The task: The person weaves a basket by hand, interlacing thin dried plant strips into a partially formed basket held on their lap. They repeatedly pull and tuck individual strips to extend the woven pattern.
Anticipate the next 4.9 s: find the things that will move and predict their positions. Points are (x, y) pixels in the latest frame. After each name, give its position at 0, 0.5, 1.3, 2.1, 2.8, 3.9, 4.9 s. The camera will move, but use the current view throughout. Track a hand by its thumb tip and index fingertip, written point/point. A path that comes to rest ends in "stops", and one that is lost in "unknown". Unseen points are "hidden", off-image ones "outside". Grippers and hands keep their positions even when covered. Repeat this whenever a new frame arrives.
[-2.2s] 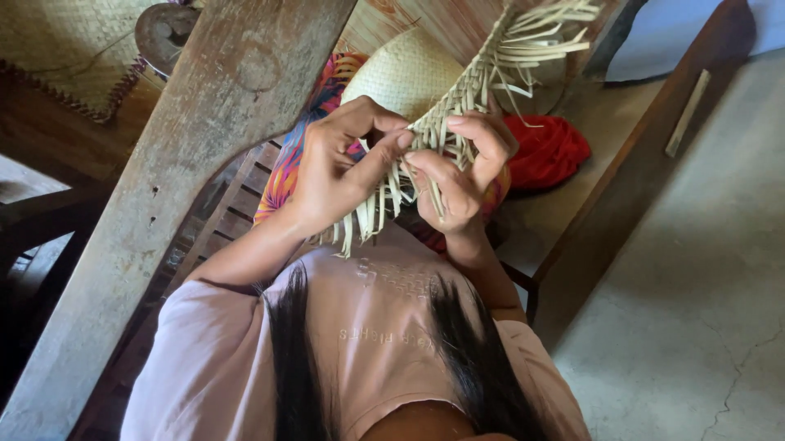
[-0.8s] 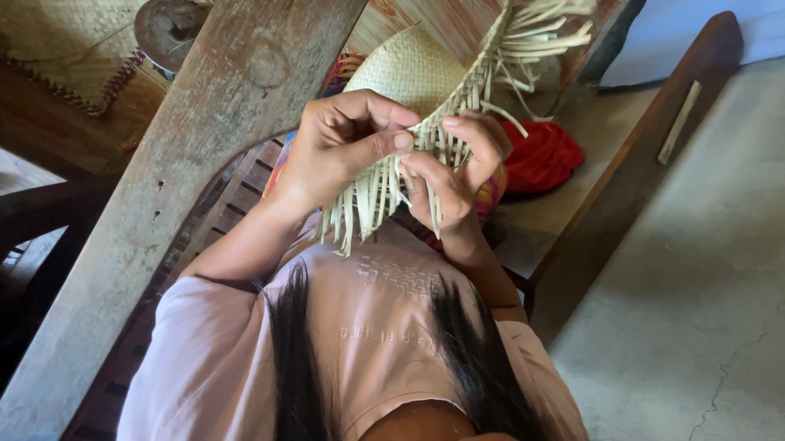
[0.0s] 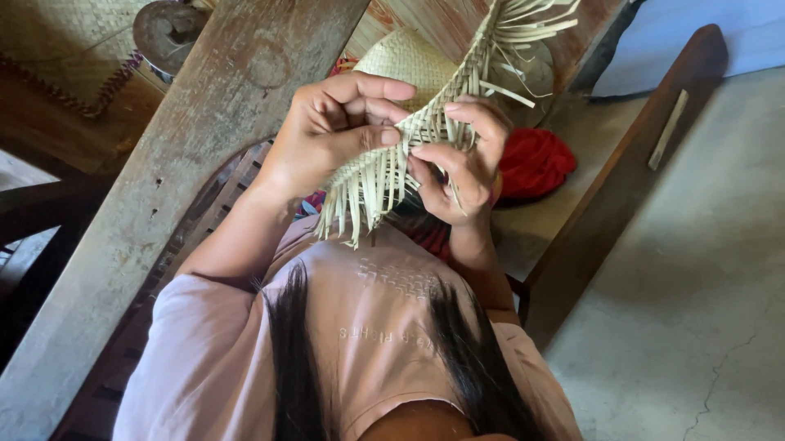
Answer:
partly woven straw basket: (422, 113) (424, 114) (426, 118) (427, 117) (422, 119) (420, 114) (448, 112)
left hand: (398, 139)/(408, 92) (408, 143)/(404, 104) (394, 149)/(409, 89) (409, 136)/(413, 129) (407, 153)/(418, 125) (410, 132)/(427, 80) (427, 136)/(427, 73)
right hand: (412, 157)/(417, 148) (403, 163)/(406, 156) (408, 156)/(407, 146) (414, 161)/(406, 152) (418, 156)/(418, 157) (421, 138)/(424, 134) (411, 156)/(411, 160)

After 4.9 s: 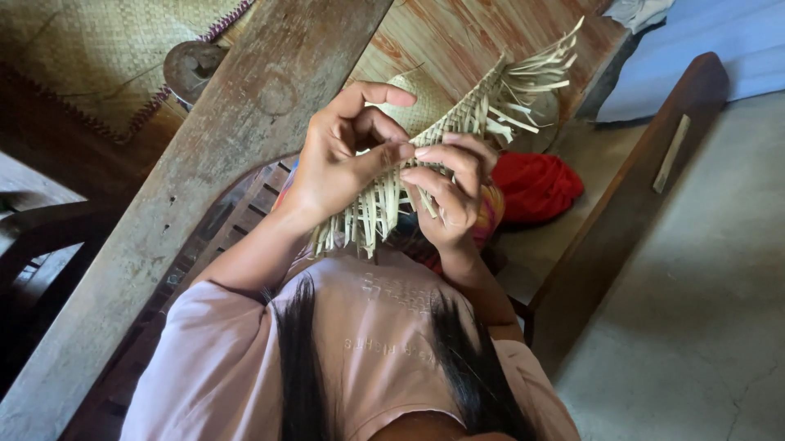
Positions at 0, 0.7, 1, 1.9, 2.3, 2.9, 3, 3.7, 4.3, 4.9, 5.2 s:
partly woven straw basket: (432, 132) (445, 130) (445, 129) (438, 183) (466, 171) (451, 152) (452, 149) (458, 129) (456, 120) (443, 121) (443, 114)
left hand: (413, 155)/(412, 99) (418, 164)/(429, 111) (421, 160)/(422, 103) (426, 96)/(476, 63) (437, 187)/(453, 176) (440, 182)/(447, 175) (440, 170)/(445, 172) (441, 154)/(446, 145) (445, 144)/(443, 144) (420, 155)/(435, 130) (416, 150)/(415, 108)
right hand: (398, 173)/(399, 176) (414, 164)/(420, 162) (410, 173)/(411, 171) (468, 192)/(467, 187) (455, 194)/(460, 194) (426, 196)/(425, 190) (420, 197)/(421, 193) (446, 167)/(442, 166) (432, 166)/(435, 172) (422, 167)/(426, 164) (403, 156)/(408, 161)

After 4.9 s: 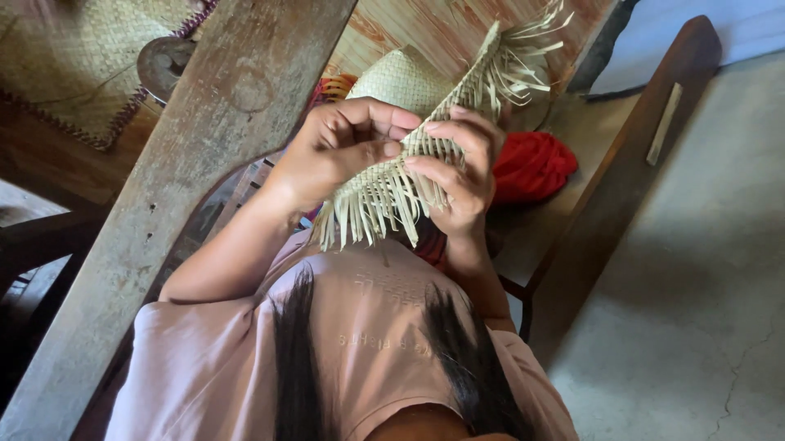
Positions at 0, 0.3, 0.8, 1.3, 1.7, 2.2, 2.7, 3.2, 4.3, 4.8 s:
partly woven straw basket: (420, 118) (419, 111) (406, 112) (403, 136) (369, 127) (355, 134) (363, 130) (372, 126) (447, 119) (433, 121)
left hand: (399, 154)/(413, 127) (394, 149)/(391, 105) (363, 136)/(368, 107) (357, 165)/(367, 148) (340, 156)/(355, 133) (338, 170)/(349, 143) (332, 133)/(340, 128) (495, 289)/(525, 243) (407, 136)/(419, 92) (402, 136)/(414, 107)
right hand: (402, 166)/(406, 162) (381, 157)/(388, 161) (352, 181)/(348, 172) (496, 172)/(514, 157) (389, 166)/(400, 133) (350, 158)/(331, 164) (339, 173)/(335, 170) (305, 93)/(314, 115) (344, 209)/(354, 204) (459, 149)/(470, 136)

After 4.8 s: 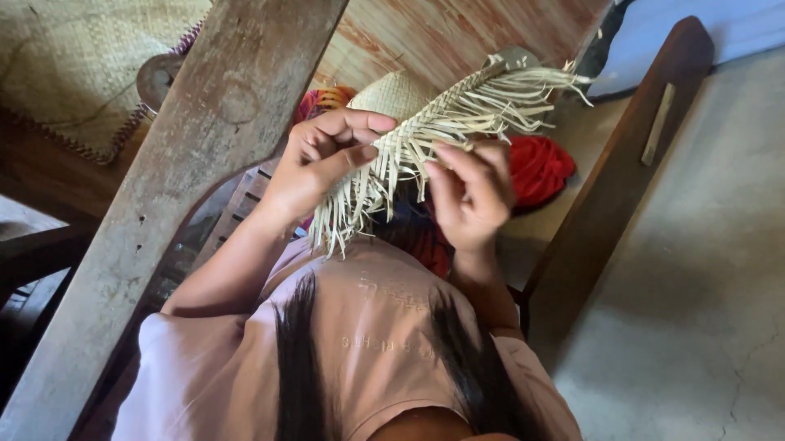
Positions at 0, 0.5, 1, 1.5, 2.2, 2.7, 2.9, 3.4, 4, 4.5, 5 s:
partly woven straw basket: (405, 132) (385, 125) (384, 129) (382, 124) (381, 125) (371, 127) (369, 124) (379, 132) (376, 142) (387, 149) (398, 166)
left hand: (375, 148)/(386, 119) (375, 155)/(385, 140) (380, 155)/(384, 151) (370, 141)/(377, 146) (364, 152)/(375, 135) (338, 139)/(369, 119) (351, 156)/(367, 121) (365, 168)/(375, 138) (372, 188)/(386, 152) (384, 202)/(393, 168) (385, 202)/(376, 198)
right hand: (432, 160)/(442, 147) (389, 158)/(383, 149) (369, 179)/(371, 173) (377, 162)/(373, 158) (367, 166)/(367, 161) (376, 150)/(377, 143) (368, 153)/(370, 142) (376, 164)/(376, 160) (388, 164)/(393, 152) (384, 180)/(383, 180) (424, 157)/(442, 151)

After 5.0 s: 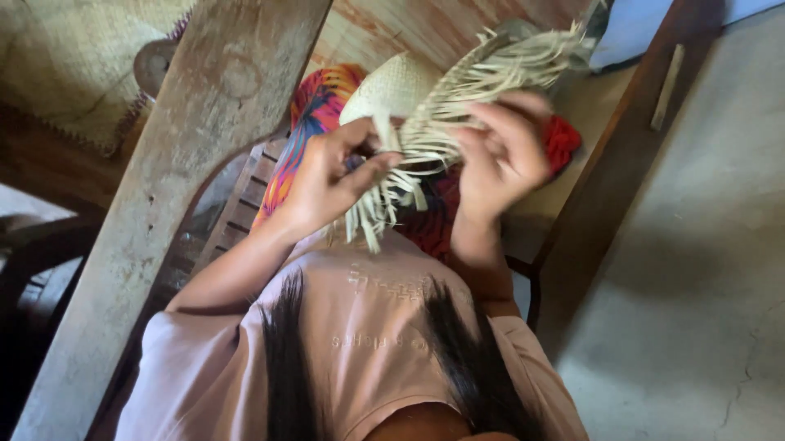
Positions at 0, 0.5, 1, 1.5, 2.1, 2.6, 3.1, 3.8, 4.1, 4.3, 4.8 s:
partly woven straw basket: (411, 123) (414, 121) (407, 113) (465, 80) (453, 112) (447, 99) (442, 74) (426, 78) (417, 83) (414, 83) (406, 87)
left hand: (399, 161)/(389, 157) (369, 176)/(368, 155) (314, 158)/(316, 152) (363, 129)/(363, 91) (349, 129)/(354, 119) (134, 153)/(261, 9) (419, 77)/(428, 74) (399, 82)/(422, 71) (386, 104)/(410, 87) (375, 104)/(399, 87) (376, 115)/(398, 95)
right hand: (438, 111)/(458, 101) (506, 119)/(523, 109) (623, 92)/(596, 34) (555, 112)/(576, 62) (495, 171)/(528, 86) (463, 152)/(488, 66) (451, 178)/(472, 126) (413, 130)/(440, 107) (420, 117)/(460, 106) (426, 120)/(438, 102) (404, 118)/(406, 114)

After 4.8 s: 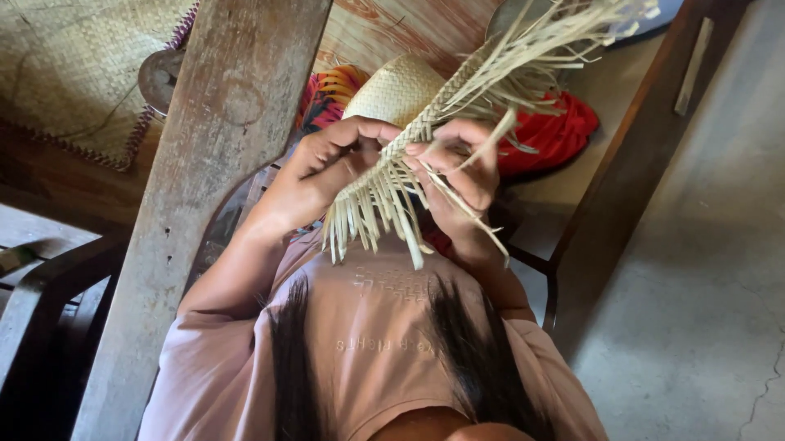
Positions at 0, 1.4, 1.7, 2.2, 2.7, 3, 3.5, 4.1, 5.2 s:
partly woven straw basket: (410, 123) (380, 121) (380, 124) (387, 124) (378, 120) (383, 120) (413, 136) (425, 126) (446, 107)
left hand: (380, 158)/(401, 135) (368, 142)/(370, 143) (369, 141)/(370, 142) (377, 150)/(378, 154) (368, 137)/(367, 133) (350, 124)/(351, 132) (402, 181)/(413, 150) (412, 138)/(430, 126) (419, 117)/(417, 129)
right hand: (410, 149)/(411, 147) (368, 165)/(363, 161) (376, 173)/(371, 173) (371, 172)/(368, 172) (372, 172)/(360, 166) (367, 173)/(358, 173) (426, 155)/(425, 158) (434, 149)/(429, 146) (421, 169)/(414, 166)

